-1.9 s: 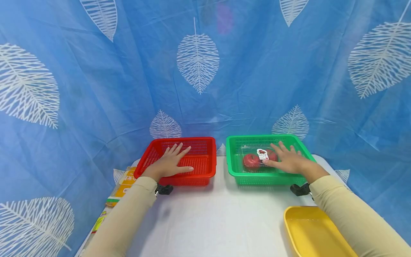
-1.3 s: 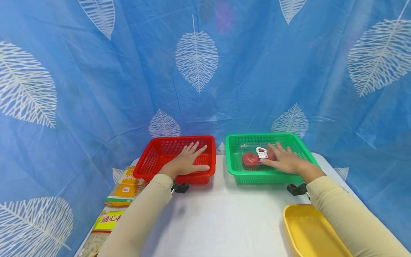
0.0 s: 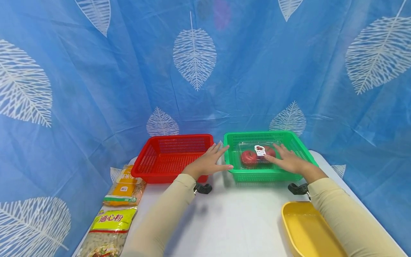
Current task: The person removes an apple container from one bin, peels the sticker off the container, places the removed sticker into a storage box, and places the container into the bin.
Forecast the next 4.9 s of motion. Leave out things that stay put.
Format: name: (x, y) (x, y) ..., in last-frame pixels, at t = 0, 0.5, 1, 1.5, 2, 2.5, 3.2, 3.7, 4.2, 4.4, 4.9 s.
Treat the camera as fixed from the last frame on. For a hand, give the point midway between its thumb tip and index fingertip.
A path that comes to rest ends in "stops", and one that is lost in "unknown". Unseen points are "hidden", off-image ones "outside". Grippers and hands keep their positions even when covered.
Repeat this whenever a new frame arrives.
left hand: (232, 157) (244, 157) (247, 155) (243, 155) stops

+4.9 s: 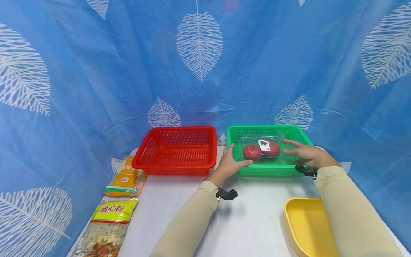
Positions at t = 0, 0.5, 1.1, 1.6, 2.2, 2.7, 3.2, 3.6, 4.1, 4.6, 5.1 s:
right hand: (286, 146) (287, 147) (288, 146) (288, 145) (289, 145) (290, 144) (290, 143) (292, 142) (293, 140) (291, 137) (291, 136)

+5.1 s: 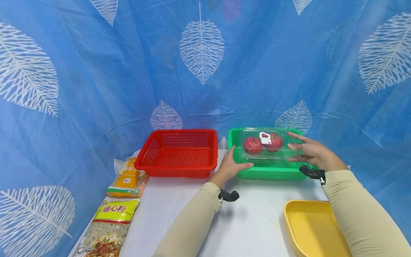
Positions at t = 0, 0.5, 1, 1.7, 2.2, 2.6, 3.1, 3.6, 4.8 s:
clear plastic apple container: (265, 143) (265, 142) (264, 141) (261, 140) (261, 140) (261, 140) (259, 140) (258, 142) (256, 145)

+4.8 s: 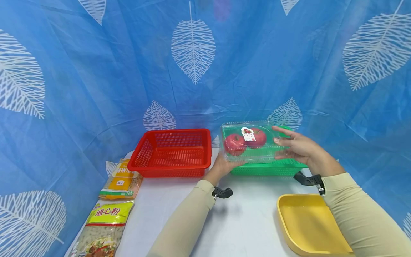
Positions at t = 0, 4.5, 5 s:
clear plastic apple container: (249, 142) (246, 155) (246, 156)
right hand: (276, 134) (278, 147) (278, 149)

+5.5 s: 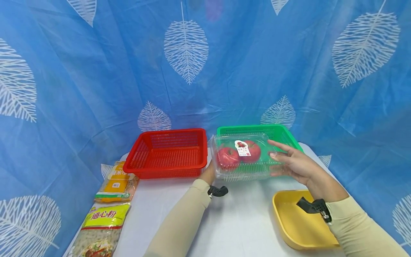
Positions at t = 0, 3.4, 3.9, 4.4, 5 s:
clear plastic apple container: (241, 156) (238, 168) (237, 170) (236, 172) (234, 174)
right hand: (272, 148) (269, 160) (269, 162) (268, 164) (266, 166)

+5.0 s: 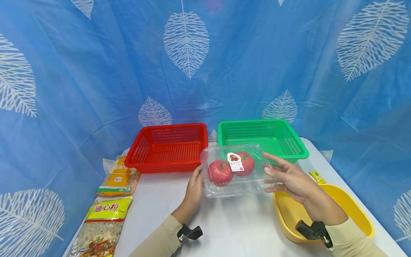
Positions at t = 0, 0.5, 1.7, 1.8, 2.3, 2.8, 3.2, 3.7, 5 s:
clear plastic apple container: (234, 170) (231, 172) (227, 176) (227, 177) (225, 179) (224, 181) (225, 182) (226, 183) (225, 189)
left hand: (205, 168) (196, 166) (198, 169) (199, 169) (202, 171) unknown
right hand: (267, 162) (264, 163) (259, 168) (258, 168) (256, 172) (254, 173) (254, 175) (254, 177) (253, 183)

